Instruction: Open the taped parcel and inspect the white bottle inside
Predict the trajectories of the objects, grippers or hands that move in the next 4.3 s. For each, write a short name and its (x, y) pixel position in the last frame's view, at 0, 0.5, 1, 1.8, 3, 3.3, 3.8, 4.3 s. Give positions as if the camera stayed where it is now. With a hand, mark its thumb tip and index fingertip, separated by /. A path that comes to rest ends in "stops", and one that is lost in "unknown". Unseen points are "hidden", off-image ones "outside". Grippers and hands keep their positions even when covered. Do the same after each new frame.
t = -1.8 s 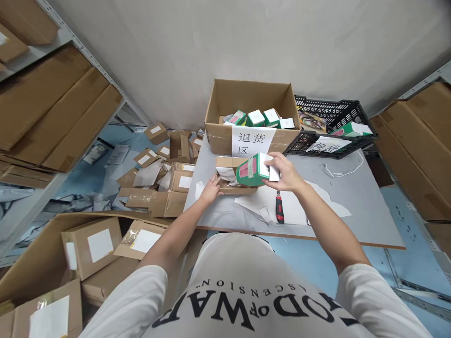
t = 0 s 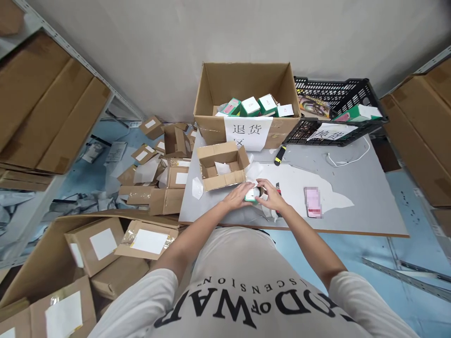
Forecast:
white bottle: (256, 192) (253, 193) (246, 190) (245, 196) (259, 186) (272, 159) (243, 172) (246, 181)
left hand: (253, 205)/(256, 186) (255, 209)/(251, 194) (253, 197)/(247, 191) (252, 210)/(244, 182) (252, 206)/(243, 182) (253, 206)/(232, 180) (240, 179)/(240, 168) (244, 185)/(243, 172)
right hand: (258, 198)/(257, 188) (263, 196)/(256, 191) (254, 195)/(253, 194) (246, 203)/(247, 189) (269, 196)/(265, 169) (303, 165)/(312, 140) (265, 192)/(252, 192) (254, 193)/(263, 173)

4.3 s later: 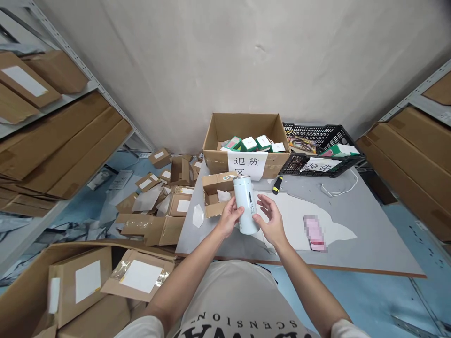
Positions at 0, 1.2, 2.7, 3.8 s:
white bottle: (246, 205) (255, 209) (258, 205) (259, 211)
left hand: (244, 208)/(243, 197) (250, 226)/(253, 216) (243, 230)/(251, 225) (246, 227)/(244, 215)
right hand: (254, 215)/(261, 197) (273, 197)/(270, 191) (269, 201)/(275, 187) (271, 211)/(270, 194)

